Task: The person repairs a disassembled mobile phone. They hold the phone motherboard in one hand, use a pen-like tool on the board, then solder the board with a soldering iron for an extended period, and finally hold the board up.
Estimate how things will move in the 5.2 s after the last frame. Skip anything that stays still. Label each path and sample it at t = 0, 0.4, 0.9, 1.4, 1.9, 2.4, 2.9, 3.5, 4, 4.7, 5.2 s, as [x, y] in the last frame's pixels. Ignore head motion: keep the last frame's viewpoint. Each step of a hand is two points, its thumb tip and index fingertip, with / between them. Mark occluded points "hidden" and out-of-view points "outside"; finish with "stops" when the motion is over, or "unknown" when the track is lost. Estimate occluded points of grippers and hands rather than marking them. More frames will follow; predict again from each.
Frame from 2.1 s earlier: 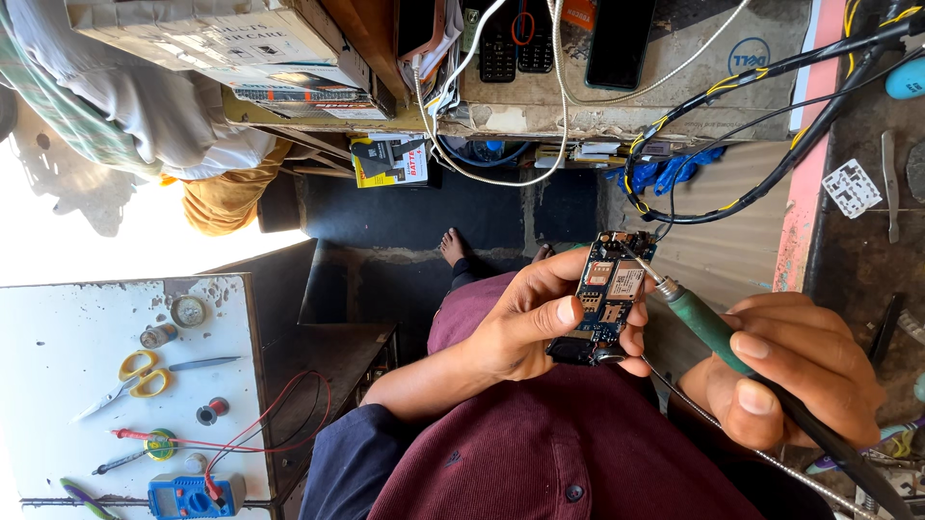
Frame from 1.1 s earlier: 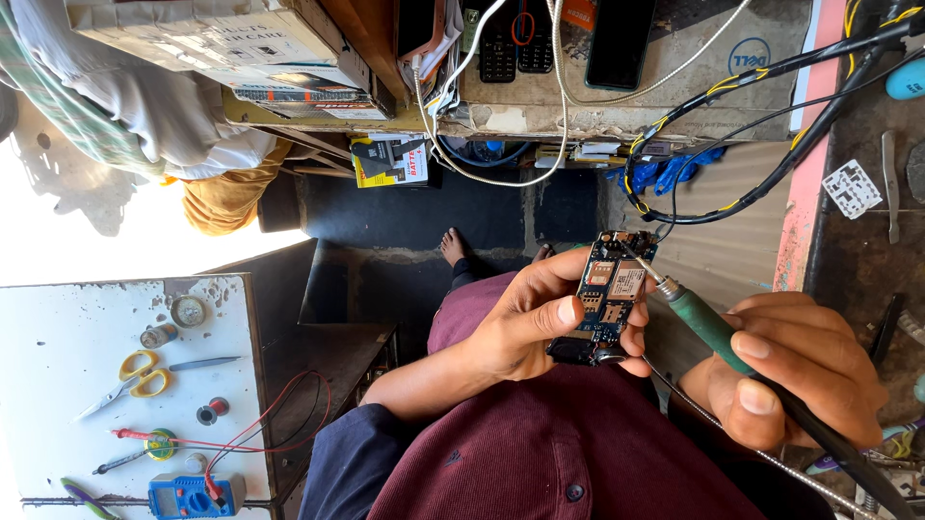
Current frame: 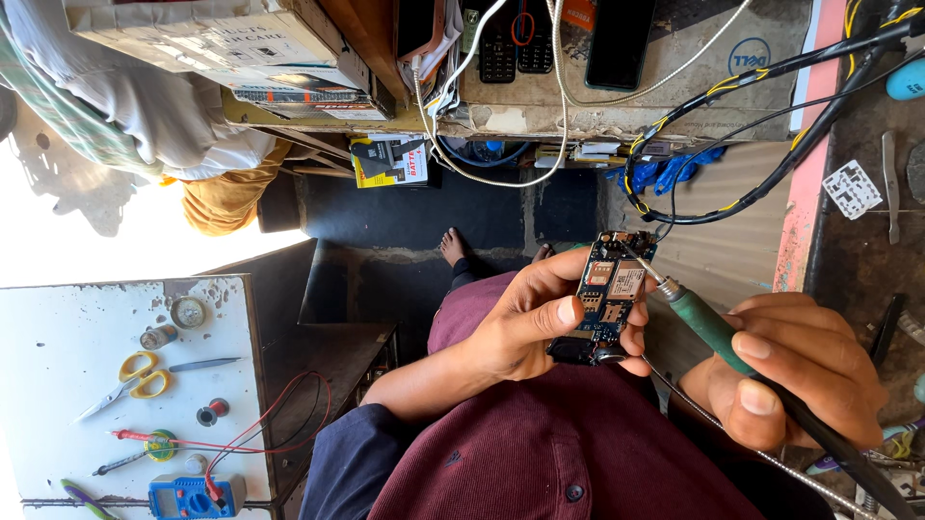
blue phone motherboard: [606, 298] [606, 298] [606, 297] [606, 297] [605, 297] [601, 296] [655, 335] stops
green-handled soldering iron: [744, 360] [744, 360] [744, 359] [744, 359] [753, 368] [792, 373] [820, 284] outside [813, 414] stops
left hand: [567, 306]/[635, 288] [567, 305]/[636, 288] [568, 305]/[635, 289] [567, 305]/[636, 288] [567, 305]/[635, 288] [555, 297]/[624, 287] [602, 328]/[669, 333] [611, 334]/[672, 330] stops
right hand: [763, 387]/[757, 342] [763, 389]/[760, 344] [763, 386]/[758, 345] [764, 389]/[763, 346] [782, 402]/[783, 359] [813, 407]/[825, 365] [762, 332]/[776, 297] [911, 419]/[850, 343] [852, 473]/[826, 405] [844, 461]/[821, 396] [844, 460]/[822, 396]

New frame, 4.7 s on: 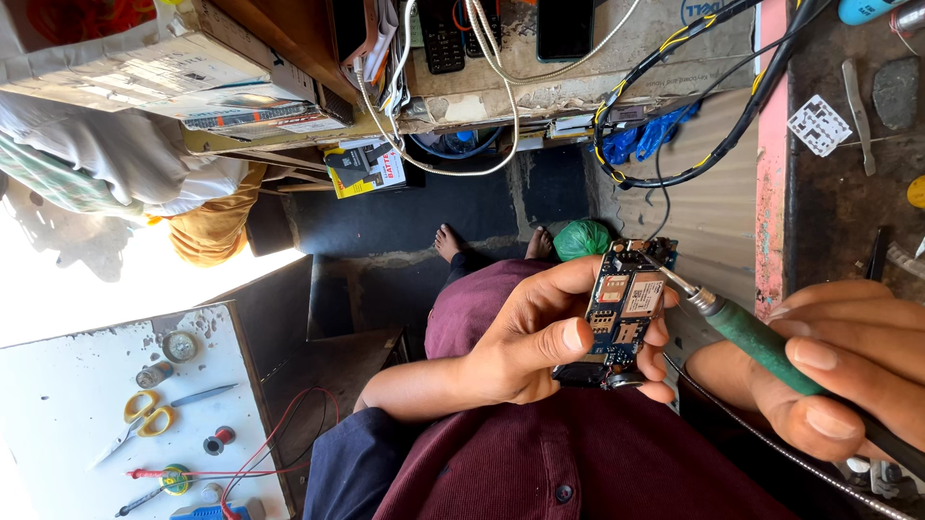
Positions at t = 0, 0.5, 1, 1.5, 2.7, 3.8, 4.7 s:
right hand: [838, 423]/[807, 357] [838, 423]/[809, 357] [838, 421]/[807, 359] [840, 421]/[811, 357] [850, 411]/[817, 344] [854, 405]/[821, 339] [845, 408]/[814, 343]

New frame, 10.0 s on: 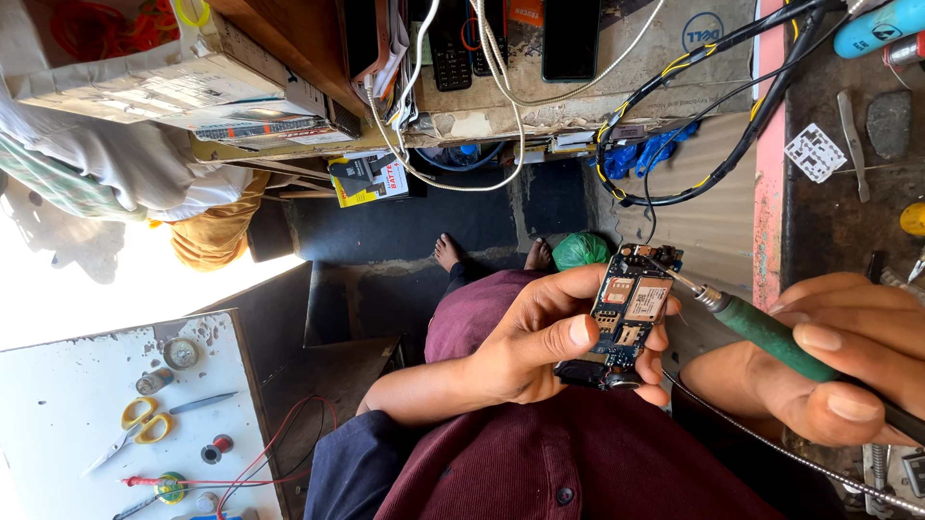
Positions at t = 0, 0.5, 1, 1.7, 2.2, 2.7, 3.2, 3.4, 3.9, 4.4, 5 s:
green-handled soldering iron: [811, 361] [812, 361] [812, 361] [811, 361] [814, 364] [811, 361] [847, 368] [913, 294] [810, 253] [835, 271] [901, 314]
right hand: [856, 399]/[828, 339] [857, 401]/[824, 338] [855, 400]/[823, 339] [855, 401]/[827, 341] [861, 405]/[828, 342] [855, 402]/[827, 340] [908, 415]/[849, 345] [920, 380]/[860, 321] [760, 292]/[756, 254] [736, 284]/[766, 273] [871, 389]/[922, 284]

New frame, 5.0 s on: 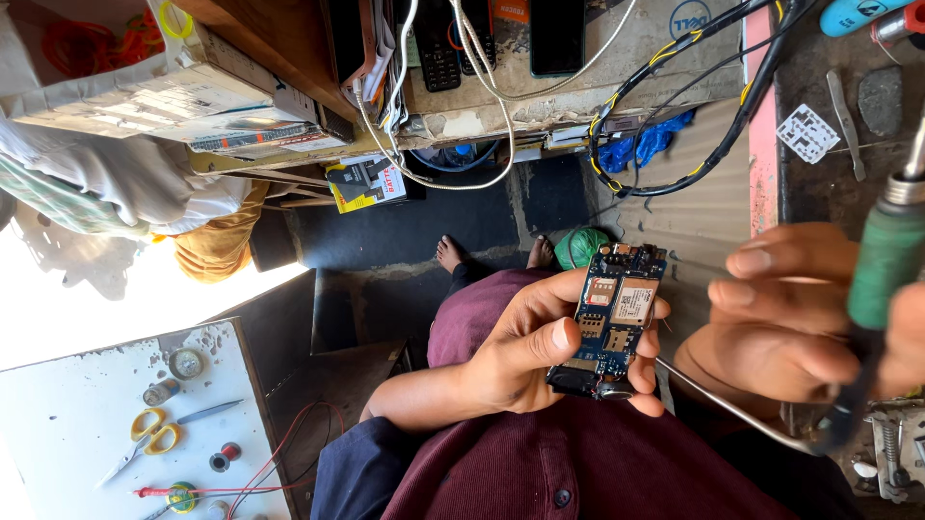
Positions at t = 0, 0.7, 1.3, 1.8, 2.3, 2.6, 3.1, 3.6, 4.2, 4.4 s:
green-handled soldering iron: [869, 315] [803, 380] stops
right hand: [844, 387]/[886, 287] [869, 462]/[805, 361] [868, 448]/[800, 352] stops

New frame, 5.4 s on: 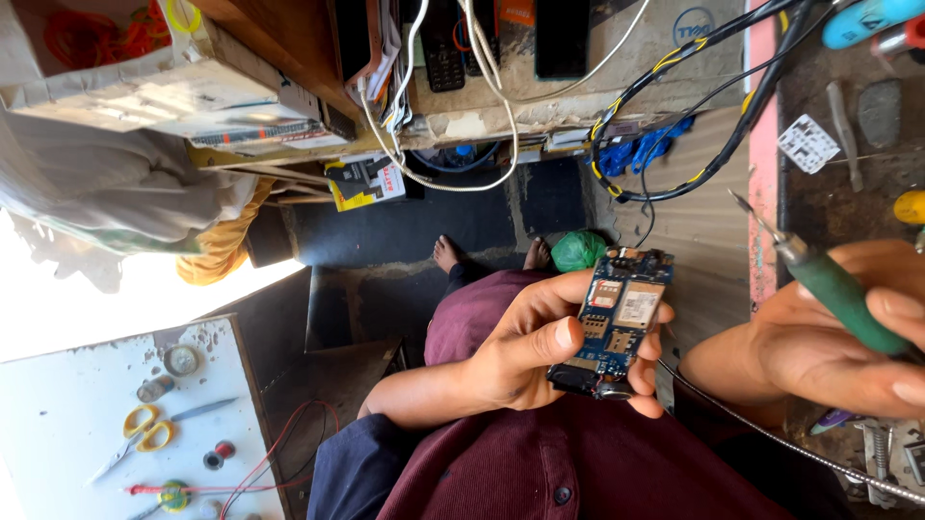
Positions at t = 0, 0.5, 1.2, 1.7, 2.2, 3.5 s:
blue phone motherboard: [614, 324] [521, 276] [466, 245] [471, 233] [444, 223] [455, 230]
green-handled soldering iron: [882, 329] outside outside hidden hidden hidden
left hand: [563, 325]/[633, 320] [477, 275]/[548, 247] [426, 243]/[491, 215] [435, 227]/[498, 206] [414, 217]/[468, 195] [422, 234]/[476, 204]

